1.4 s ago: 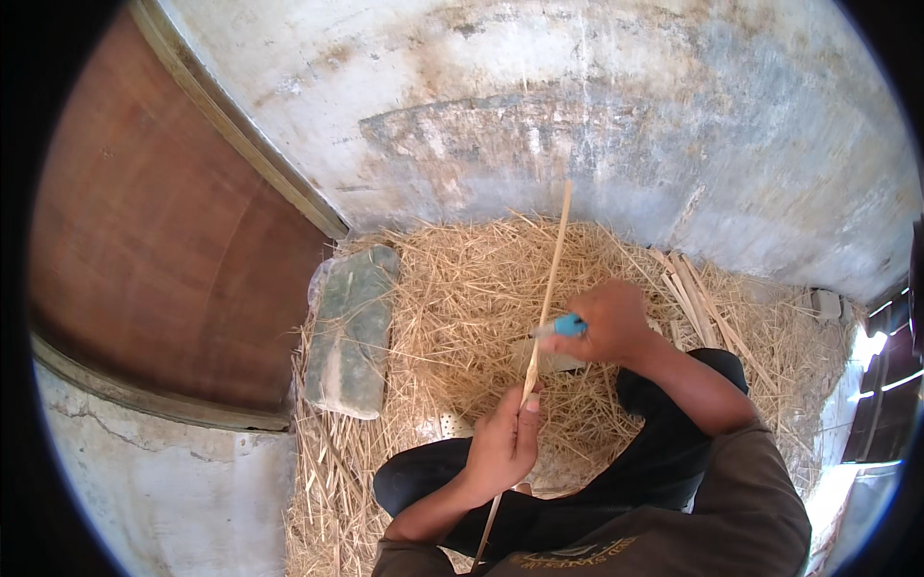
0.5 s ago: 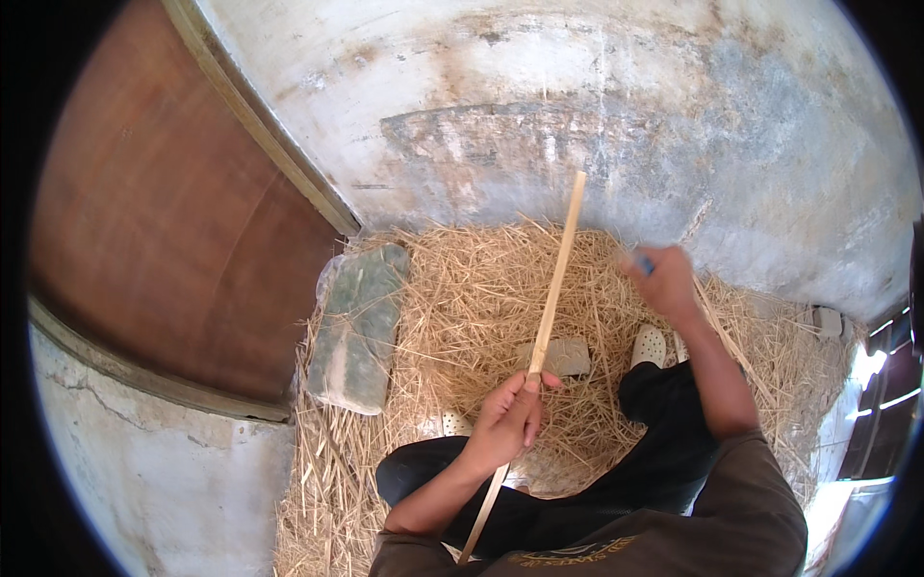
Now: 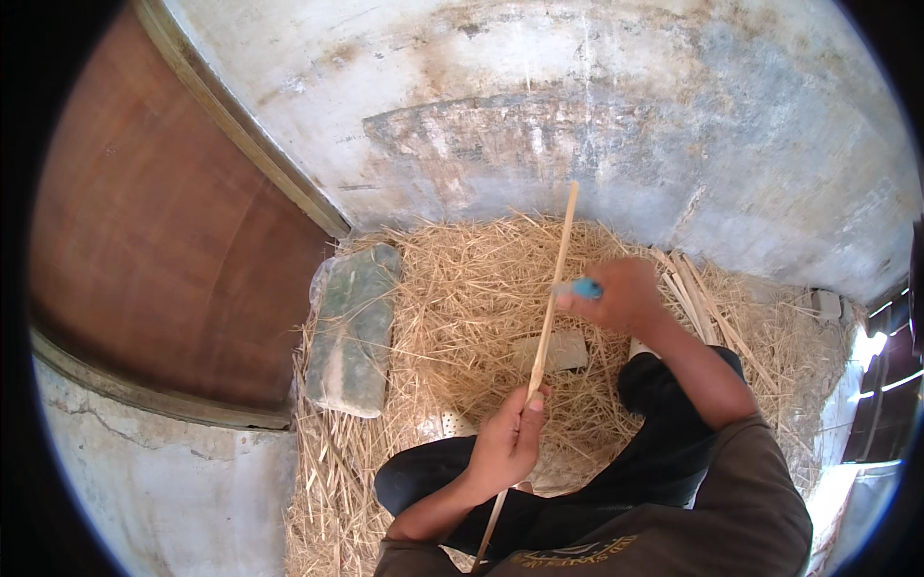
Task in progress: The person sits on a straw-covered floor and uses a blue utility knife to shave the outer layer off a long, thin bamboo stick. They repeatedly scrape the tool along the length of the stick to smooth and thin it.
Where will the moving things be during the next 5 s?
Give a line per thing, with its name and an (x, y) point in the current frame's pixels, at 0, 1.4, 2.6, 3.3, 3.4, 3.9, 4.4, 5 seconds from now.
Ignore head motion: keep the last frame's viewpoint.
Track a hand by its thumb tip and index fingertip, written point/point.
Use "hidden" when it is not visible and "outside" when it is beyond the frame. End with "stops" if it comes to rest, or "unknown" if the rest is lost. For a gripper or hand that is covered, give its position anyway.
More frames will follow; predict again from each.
long thin bamboo stick: (539, 372) (562, 386) (528, 371) (546, 377) (547, 376) (522, 359) (533, 370) (560, 376)
blue utility knife: (585, 288) (640, 232) (584, 279) (620, 229) (634, 212) (593, 292) (567, 328) (613, 252)
left hand: (539, 403)/(549, 395) (550, 424)/(552, 400) (528, 391)/(535, 382) (541, 407)/(547, 393) (544, 402)/(550, 393) (513, 369)/(531, 389) (533, 389)/(532, 420) (547, 404)/(547, 439)
right hand: (555, 308)/(604, 301) (612, 233)/(646, 246) (554, 297)/(601, 292) (591, 239)/(632, 245) (606, 214)/(644, 229) (565, 308)/(605, 305) (540, 353)/(586, 330) (603, 249)/(620, 267)

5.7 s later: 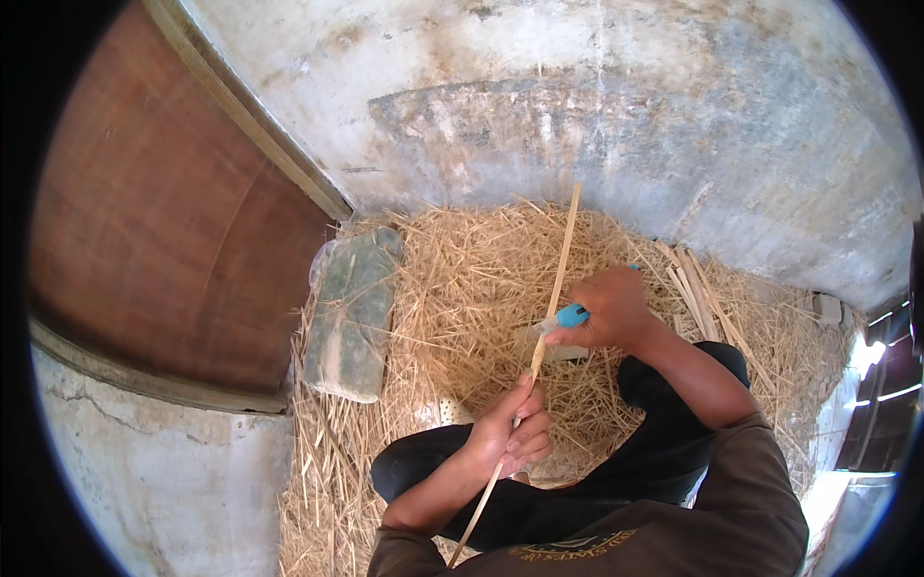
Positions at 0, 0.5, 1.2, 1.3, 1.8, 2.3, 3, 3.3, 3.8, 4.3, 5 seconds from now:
long thin bamboo stick: (536, 366) (555, 378) (539, 366) (539, 364) (547, 367) (553, 379) (549, 365) (552, 370) (604, 390) (537, 357) (548, 364)
blue utility knife: (572, 316) (623, 233) (588, 290) (590, 279) (586, 312) (582, 335) (585, 302) (598, 278) (591, 294) (583, 310) (602, 271)
left hand: (520, 370)/(518, 410) (538, 390)/(534, 431) (534, 388)/(537, 423) (537, 392)/(538, 428) (547, 402)/(544, 431) (552, 406)/(551, 431) (555, 405)/(551, 424) (557, 407)/(553, 425) (568, 433)/(568, 442) (545, 393)/(537, 355) (550, 405)/(551, 371)
right hand: (545, 336)/(594, 313) (591, 243)/(630, 240) (557, 305)/(603, 294) (557, 309)/(605, 298) (558, 338)/(603, 314) (557, 355)/(595, 324) (559, 329)/(607, 301) (570, 293)/(616, 277) (663, 161)/(678, 200) (555, 336)/(605, 312) (573, 293)/(623, 277)

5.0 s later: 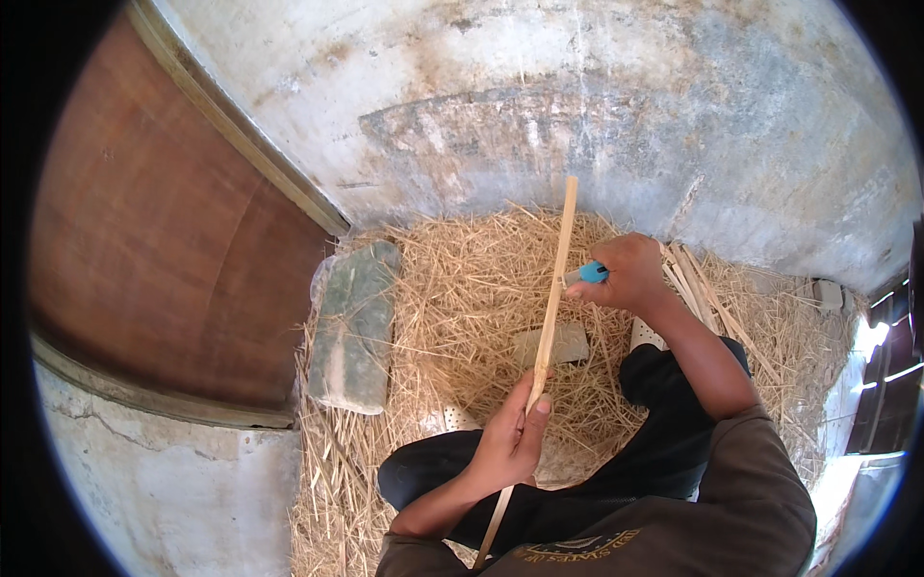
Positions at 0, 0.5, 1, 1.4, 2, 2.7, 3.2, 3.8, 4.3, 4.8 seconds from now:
long thin bamboo stick: (543, 366) (558, 379) (544, 364) (546, 370) (544, 369) (536, 363) (539, 368) (560, 393) (541, 360) (586, 332)
blue utility knife: (592, 273) (635, 206) (599, 290) (601, 259) (602, 244) (576, 323) (576, 297) (648, 196) (598, 271) (662, 178)
left hand: (546, 407)/(546, 373) (559, 418)/(566, 387) (547, 396)/(542, 351) (542, 408)/(536, 362) (546, 405)/(544, 362) (538, 398)/(533, 352) (542, 407)/(533, 360) (561, 427)/(562, 381) (534, 380)/(550, 348) (559, 389)/(581, 382)
right hand: (564, 296)/(613, 278) (607, 207)/(645, 221) (569, 309)/(612, 299) (568, 277)/(618, 272) (574, 256)/(619, 254) (549, 349)/(589, 323) (545, 323)/(595, 301) (617, 188)/(647, 213) (562, 271)/(575, 282) (637, 158)/(629, 171)

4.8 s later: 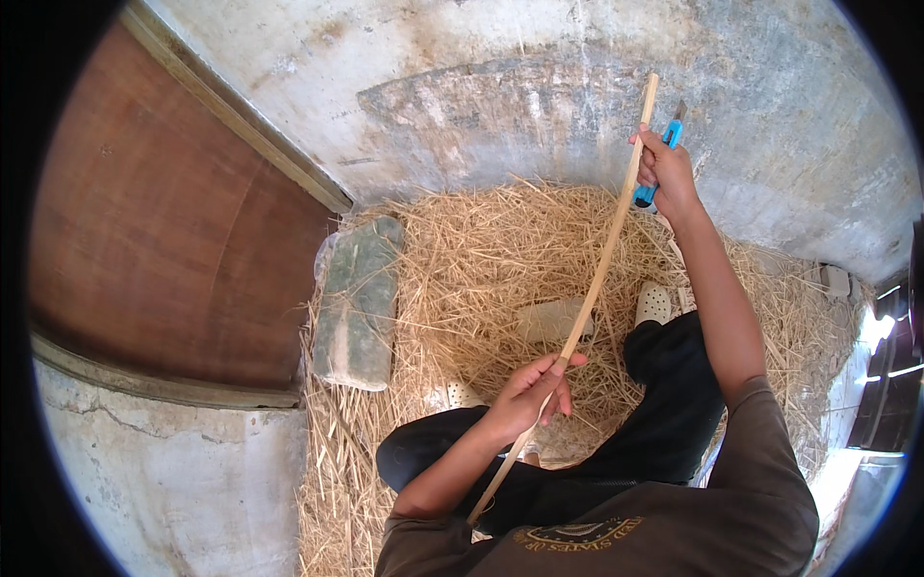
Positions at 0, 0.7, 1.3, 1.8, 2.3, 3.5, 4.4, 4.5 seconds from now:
long thin bamboo stick: (588, 306) (539, 290) (546, 290) (566, 295) (558, 313) (562, 309) (564, 340) (564, 338)
blue utility knife: (666, 150) (582, 261) (583, 244) (619, 204) (650, 163) (586, 279) (590, 239) (591, 231)
left hand: (560, 365)/(582, 358) (533, 350)/(532, 317) (530, 370)/(524, 336) (544, 387)/(544, 379) (541, 379)/(542, 344) (559, 419)/(555, 383) (563, 481)/(556, 446) (560, 480)/(555, 446)
right hand: (640, 128)/(632, 142) (562, 278)/(595, 265) (555, 267)/(596, 260) (590, 211)/(629, 214) (631, 166)/(661, 169) (558, 310)/(604, 284) (572, 239)/(616, 228) (576, 215)/(621, 212)

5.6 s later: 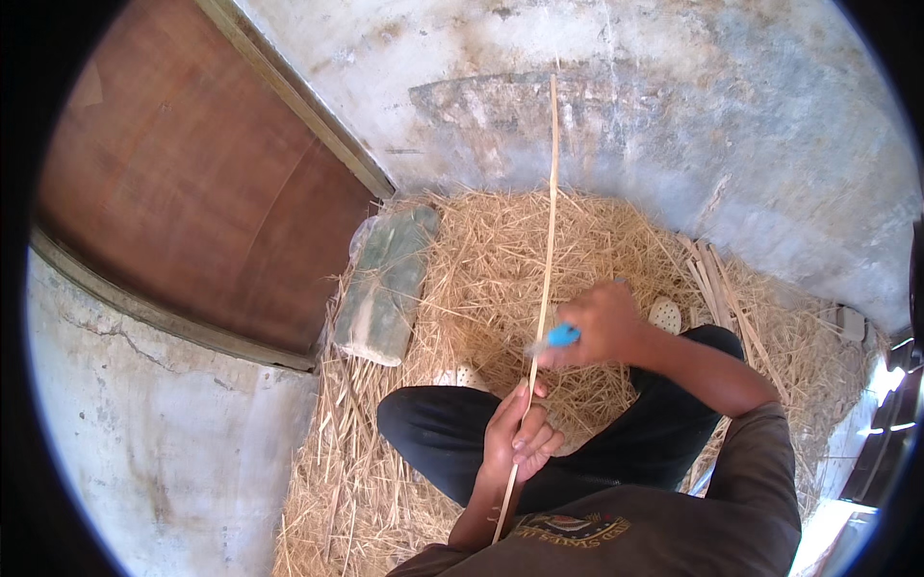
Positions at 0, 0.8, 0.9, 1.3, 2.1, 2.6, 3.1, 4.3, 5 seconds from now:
long thin bamboo stick: (543, 312) (568, 309) (566, 313) (577, 324) (542, 311) (537, 312) (542, 326) (542, 311) (530, 317)
blue utility knife: (562, 336) (610, 235) (592, 284) (630, 212) (565, 332) (566, 332) (569, 299) (552, 344) (556, 324)
left hand: (518, 388)/(543, 390) (528, 413)/(551, 422) (528, 416)/(550, 425) (540, 441)/(560, 450) (530, 423)/(541, 408) (527, 423)/(536, 404) (532, 429)/(532, 404) (528, 433)/(527, 408) (524, 423)/(516, 390)
right hand: (544, 354)/(583, 326) (579, 263)/(622, 252) (569, 295)/(612, 277) (620, 196)/(656, 211) (547, 343)/(588, 320) (543, 360)/(586, 333) (546, 321)/(588, 303) (535, 348)/(578, 327) (535, 350)/(575, 326)

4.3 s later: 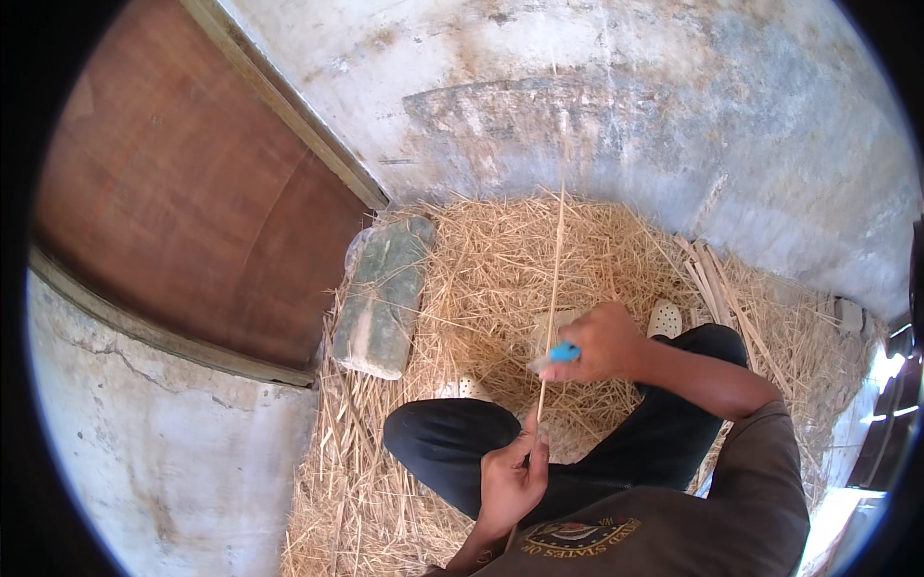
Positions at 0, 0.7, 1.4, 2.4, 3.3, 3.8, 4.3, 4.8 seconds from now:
long thin bamboo stick: (552, 320) (539, 326) (547, 329) (528, 319) (599, 289) (615, 279) (622, 235) hidden
blue utility knife: (563, 353) (566, 333) (572, 305) (601, 270) (642, 199) (669, 191) (662, 159) (507, 347)
left hand: (542, 443)/(539, 418) (538, 434)/(529, 401) (539, 439)/(533, 407) (525, 404)/(530, 377) (530, 485)/(542, 478) (505, 468)/(525, 473) (429, 448)/(404, 430) (427, 410)/(396, 360)
right hand: (547, 358)/(588, 334) (546, 360)/(585, 334) (551, 334)/(595, 312) (576, 274)/(588, 285) (613, 187)/(606, 207) (641, 173)/(633, 198) (622, 150)/(619, 173) (520, 330)/(516, 324)

